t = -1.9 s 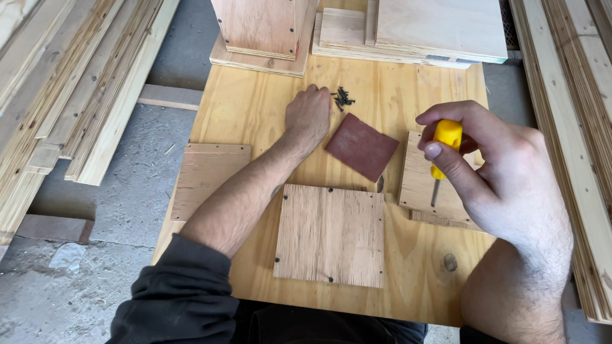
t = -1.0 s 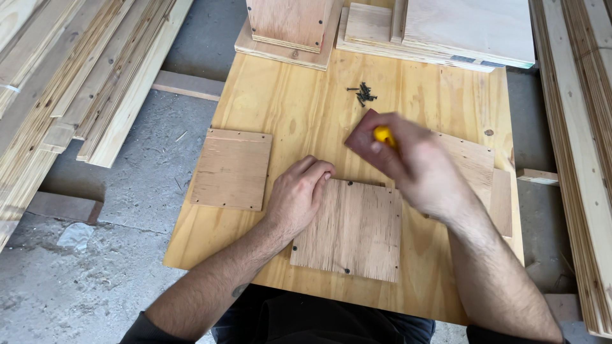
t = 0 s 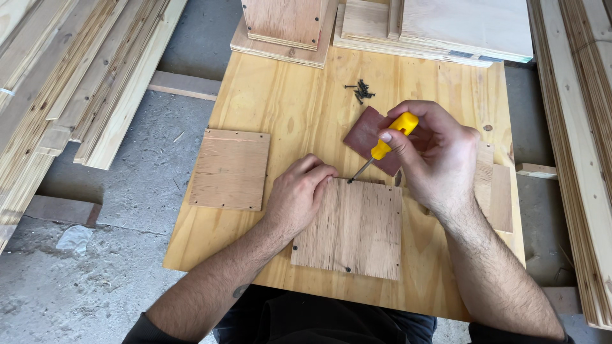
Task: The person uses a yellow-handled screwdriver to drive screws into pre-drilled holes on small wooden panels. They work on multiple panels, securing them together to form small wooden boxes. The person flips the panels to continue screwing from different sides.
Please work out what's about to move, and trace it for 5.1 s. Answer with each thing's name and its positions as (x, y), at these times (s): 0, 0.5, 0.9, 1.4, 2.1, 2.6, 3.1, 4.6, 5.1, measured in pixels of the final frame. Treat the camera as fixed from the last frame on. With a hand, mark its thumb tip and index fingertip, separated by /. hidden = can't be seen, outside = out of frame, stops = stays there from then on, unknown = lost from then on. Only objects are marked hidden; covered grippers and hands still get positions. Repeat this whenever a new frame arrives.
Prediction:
yellow-handled screwdriver: (385, 144) (385, 144) (391, 141) (401, 144) (378, 172) (384, 157) (395, 163) (466, 166) (469, 164)
left hand: (327, 177)/(336, 174) (328, 176)/(336, 174) (330, 185)/(338, 180) (329, 189)/(338, 188) (326, 187)/(340, 183) (328, 187)/(340, 182) (331, 184)/(340, 181) (392, 193)/(404, 159) (393, 193)/(405, 161)
right hand: (379, 130)/(392, 115) (379, 129)/(391, 115) (388, 126)/(400, 112) (412, 126)/(419, 112) (381, 189)/(367, 156) (374, 178)/(384, 129) (391, 172)/(396, 133) (475, 172)/(495, 144) (483, 165)/(507, 138)

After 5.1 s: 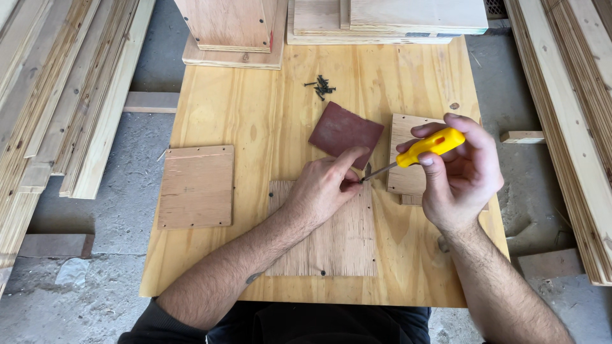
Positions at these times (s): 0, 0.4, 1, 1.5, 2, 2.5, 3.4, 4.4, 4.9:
yellow-handled screwdriver: (415, 154) (411, 154) (411, 156) (410, 157) (379, 156) (369, 161) (373, 163) (392, 161) (383, 158)
left hand: (361, 188)/(367, 155) (360, 188)/(366, 156) (360, 187)/(365, 156) (359, 187)/(365, 156) (357, 187)/(365, 154) (361, 194)/(363, 152) (364, 202)/(365, 148) (322, 244)/(333, 194) (323, 245)/(331, 195)
right hand: (427, 153)/(448, 122) (420, 155)/(440, 123) (422, 157)/(439, 121) (423, 163)/(436, 124) (391, 150)/(380, 124) (366, 169)/(366, 139) (388, 160)/(359, 120) (381, 160)/(401, 137) (385, 159)/(392, 126)

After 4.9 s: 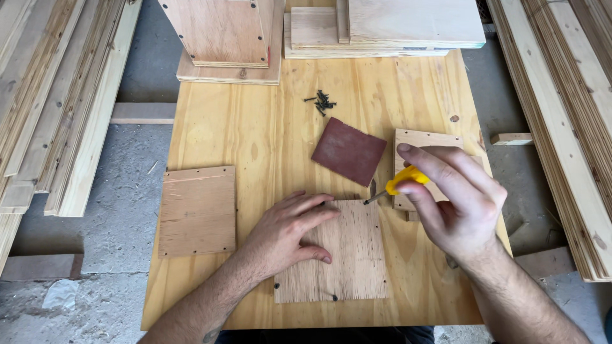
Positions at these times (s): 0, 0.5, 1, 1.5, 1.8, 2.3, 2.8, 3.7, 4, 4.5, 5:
yellow-handled screwdriver: (399, 183) (396, 190) (394, 176) (393, 180) (397, 181) (415, 185) (449, 191) (450, 182) (449, 182) (483, 198) (445, 203)
left hand: (332, 264)/(338, 212) (332, 265)/(336, 214) (332, 264)/(337, 213) (331, 263)/(337, 212) (330, 262)/(337, 211) (333, 253)/(334, 185) (307, 175)/(322, 166) (369, 213)/(381, 212) (376, 219)/(386, 216) (380, 221)/(397, 189) (375, 222)/(394, 183)
right hand: (402, 184)/(407, 150) (394, 187)/(388, 160) (371, 188)/(393, 139) (389, 177)/(390, 143) (389, 190)/(401, 161) (406, 196)/(439, 139) (465, 147)/(446, 139) (470, 144)/(461, 134) (471, 145)/(464, 135) (529, 198)/(530, 151) (467, 202)/(475, 162)

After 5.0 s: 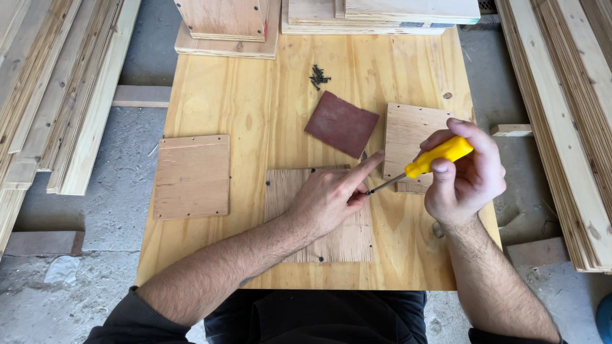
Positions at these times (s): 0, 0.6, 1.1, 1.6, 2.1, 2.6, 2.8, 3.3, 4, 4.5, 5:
yellow-handled screwdriver: (424, 164) (423, 162) (405, 169) (399, 171) (398, 172) (391, 183) (394, 183) (398, 175) (397, 181) (388, 175) (405, 178)
left hand: (364, 195)/(380, 153) (363, 195)/(379, 154) (362, 194)/(381, 155) (363, 196)/(376, 170) (367, 211)/(375, 164) (364, 209)/(372, 165) (365, 208)/(371, 169) (361, 209)/(368, 173) (353, 217)/(335, 182) (346, 232)/(330, 192) (346, 231)/(330, 195)
right hand: (443, 161)/(453, 125) (447, 162)/(455, 121) (425, 174)/(421, 128) (424, 169)/(412, 139) (413, 171)/(396, 146) (398, 191)/(384, 163) (374, 188)/(388, 151) (405, 183)/(405, 131) (426, 183)/(383, 160) (405, 177)/(376, 139) (374, 179)/(406, 165)

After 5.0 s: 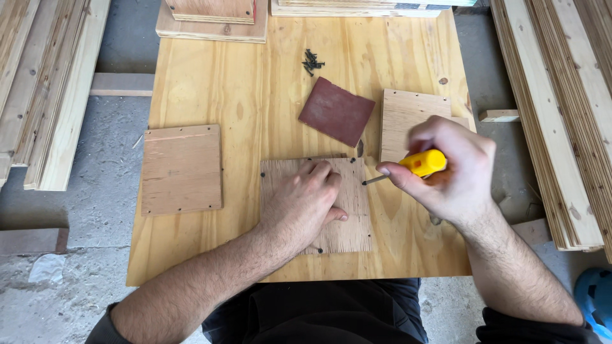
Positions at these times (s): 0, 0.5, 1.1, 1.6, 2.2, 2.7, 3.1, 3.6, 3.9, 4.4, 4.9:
yellow-handled screwdriver: (411, 166) (410, 163) (443, 146) (450, 127) (461, 120) (457, 117) (457, 121) (455, 233) (444, 230) (427, 244) (406, 248)
left hand: (346, 221)/(328, 184) (344, 223)/(328, 183) (345, 221)/(332, 182) (307, 80)/(319, 75) (329, 109)/(340, 93) (378, 237)/(385, 234) (379, 234)/(384, 231) (373, 243)/(381, 222) (371, 244)/(375, 221) (367, 241)/(370, 227) (373, 241)/(366, 226)
right hand: (379, 168)/(411, 153) (376, 187)/(405, 127) (467, 141)/(474, 112) (478, 102)/(476, 105) (494, 101)/(483, 94) (490, 99)/(479, 95) (493, 99)/(478, 95) (468, 249)/(498, 217) (450, 242)/(477, 210) (449, 258)/(443, 225) (425, 265)/(411, 227)

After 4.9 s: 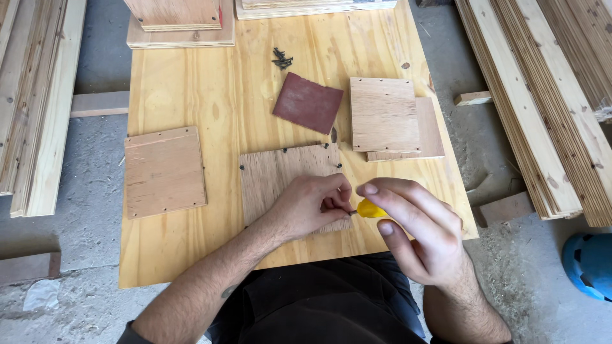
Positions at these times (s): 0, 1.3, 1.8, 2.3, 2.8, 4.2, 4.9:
yellow-handled screwdriver: (369, 208) (382, 199) (371, 210) (377, 200) (374, 202) (380, 201) (371, 204)
right hand: (387, 221)/(371, 189) (422, 215)/(393, 173) (403, 225)/(378, 193) (402, 203)/(381, 173) (399, 206)/(382, 175) (401, 191)/(388, 158) (396, 208)/(376, 183)

